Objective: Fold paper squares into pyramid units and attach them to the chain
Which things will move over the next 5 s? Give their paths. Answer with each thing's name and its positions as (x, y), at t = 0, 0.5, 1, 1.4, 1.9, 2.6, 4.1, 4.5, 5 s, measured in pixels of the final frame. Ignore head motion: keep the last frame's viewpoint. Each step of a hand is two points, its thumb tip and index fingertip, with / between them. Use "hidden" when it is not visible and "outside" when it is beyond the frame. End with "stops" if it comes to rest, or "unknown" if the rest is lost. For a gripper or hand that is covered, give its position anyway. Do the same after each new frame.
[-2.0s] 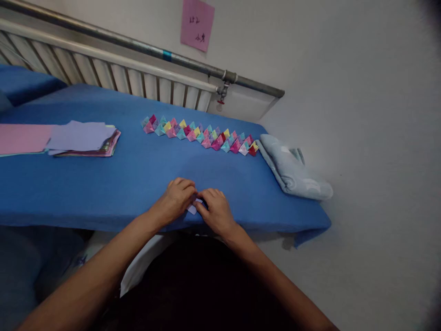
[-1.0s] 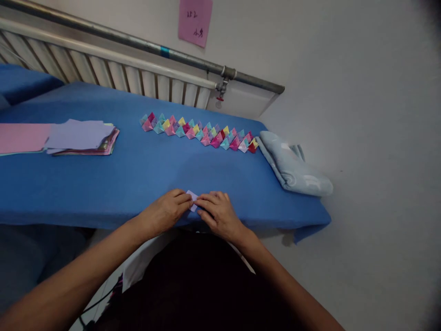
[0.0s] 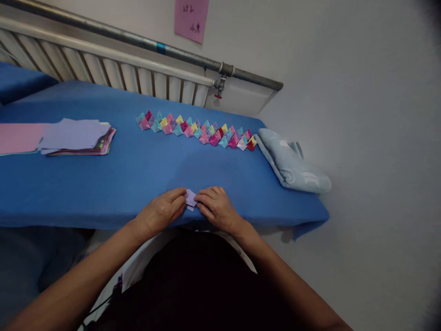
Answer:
small folded lavender paper: (191, 200) (190, 200) (190, 199) (190, 199) (190, 199) (192, 199) (191, 191) (194, 186) (191, 202)
left hand: (185, 203)/(188, 201) (185, 202)/(184, 204) (185, 199)/(185, 203) (184, 195)/(181, 200) (184, 193)/(179, 197) (181, 202)/(192, 199) (188, 191)/(180, 189) (192, 188)/(189, 184) (184, 200)/(188, 202)
right hand: (197, 204)/(192, 200) (197, 201)/(192, 199) (196, 198)/(194, 199) (198, 193)/(195, 197) (197, 193)/(195, 195) (198, 193)/(199, 192) (202, 192)/(205, 187) (195, 191)/(196, 191) (196, 203)/(190, 202)

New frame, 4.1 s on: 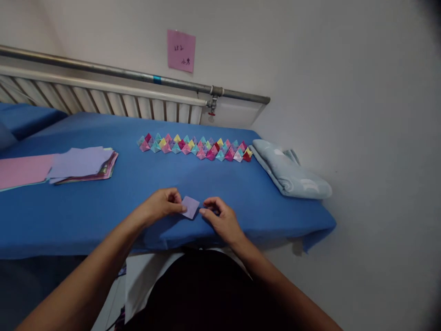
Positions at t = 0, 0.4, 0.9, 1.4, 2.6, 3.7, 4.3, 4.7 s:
small folded lavender paper: (190, 208) (192, 204) (191, 220) (191, 220) (192, 217) (194, 217) (191, 216) (188, 216)
left hand: (187, 209)/(179, 207) (190, 206)/(187, 202) (184, 218)/(189, 219) (184, 224)/(188, 223) (186, 218)/(183, 221) (189, 217)/(191, 216) (180, 230)/(196, 222) (173, 233)/(191, 223)
right hand: (201, 208)/(203, 203) (193, 208)/(195, 208) (196, 220)/(191, 220) (198, 225)/(194, 223) (197, 219)/(199, 223) (197, 216)/(202, 220) (199, 217)/(195, 216) (191, 221)/(184, 220)

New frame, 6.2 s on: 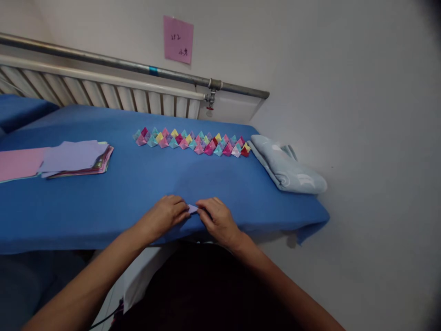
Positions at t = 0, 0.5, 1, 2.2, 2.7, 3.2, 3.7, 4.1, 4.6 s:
small folded lavender paper: (192, 210) (192, 208) (191, 199) (192, 203) (194, 208) (197, 213) (193, 217) (192, 210) (191, 214)
left hand: (188, 212)/(187, 214) (188, 207)/(187, 212) (187, 200)/(190, 202) (195, 209)/(188, 195) (197, 214)/(193, 217) (199, 218)/(191, 229) (199, 217)/(192, 225) (193, 209)/(189, 219) (194, 209)/(190, 217)
right hand: (200, 209)/(193, 207) (200, 204)/(195, 201) (192, 201)/(193, 191) (204, 203)/(197, 197) (195, 205)/(196, 208) (199, 204)/(200, 213) (193, 210)/(195, 215) (192, 214)/(195, 220) (190, 221)/(191, 226)

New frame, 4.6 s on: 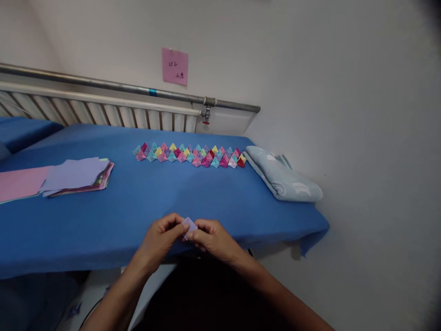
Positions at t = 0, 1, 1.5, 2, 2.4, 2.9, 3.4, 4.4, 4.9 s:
left hand: (192, 223)/(188, 231) (179, 217)/(188, 214) (182, 226)/(190, 225) (186, 228)/(189, 226) (187, 225)/(189, 225) (186, 219)/(183, 225) (186, 217)/(182, 223) (184, 222)/(175, 225) (185, 223)/(175, 226)
right hand: (188, 235)/(190, 241) (190, 217)/(190, 217) (198, 229)/(189, 225) (194, 227)/(190, 227) (196, 225)/(192, 227) (195, 218)/(197, 224) (194, 218)/(198, 223) (191, 221)/(198, 221) (196, 220)/(199, 221)

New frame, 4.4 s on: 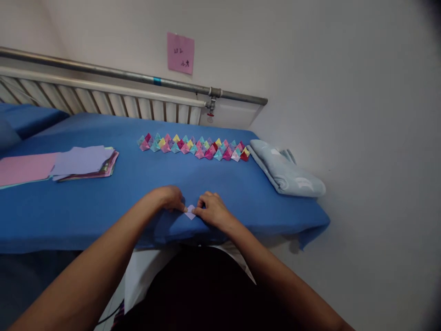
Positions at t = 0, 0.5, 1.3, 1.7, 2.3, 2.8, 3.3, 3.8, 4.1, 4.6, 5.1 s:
small folded lavender paper: (191, 212) (190, 212) (188, 214) (187, 199) (192, 203) (192, 214) stops
left hand: (185, 210)/(176, 212) (186, 211)/(176, 213) (187, 211)/(186, 206) (185, 197)/(181, 191) (186, 202)/(189, 206) (187, 216)/(191, 215) (188, 218)/(192, 217) (189, 215)/(189, 215) (189, 212)/(186, 217) stops
right hand: (192, 209)/(198, 210) (197, 209)/(199, 209) (203, 204)/(204, 204) (193, 205)/(192, 201) (197, 206)/(194, 209) (196, 218)/(192, 213) (197, 220)/(194, 217) (198, 215)/(196, 217) (198, 212)/(199, 216) (195, 209)/(199, 214) (196, 208)/(200, 215)

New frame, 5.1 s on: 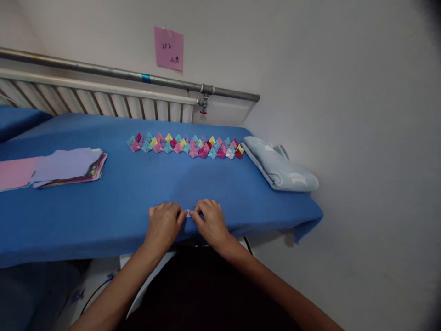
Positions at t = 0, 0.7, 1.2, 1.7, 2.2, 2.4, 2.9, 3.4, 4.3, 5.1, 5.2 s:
small folded lavender paper: (189, 213) (188, 213) (189, 214) (185, 213) (183, 215) (184, 215) (184, 216) (186, 214) (187, 178) (182, 161) (181, 160)
left hand: (185, 210)/(181, 216) (184, 214)/(185, 214) (177, 224)/(190, 216) (176, 226)/(189, 216) (170, 229)/(184, 217) (169, 230)/(183, 217) (174, 228)/(184, 218) (173, 229)/(184, 219) (183, 173)/(184, 174) (178, 160)/(181, 160) (179, 160)/(181, 160)
right hand: (191, 209)/(195, 216) (189, 209)/(195, 214) (195, 212)/(197, 213) (188, 210)/(185, 213) (187, 213)/(186, 212) (186, 213)/(187, 211) (185, 215)/(186, 212) (192, 214)/(192, 211) (192, 182)/(188, 178) (188, 163)/(183, 159) (185, 161)/(181, 159)

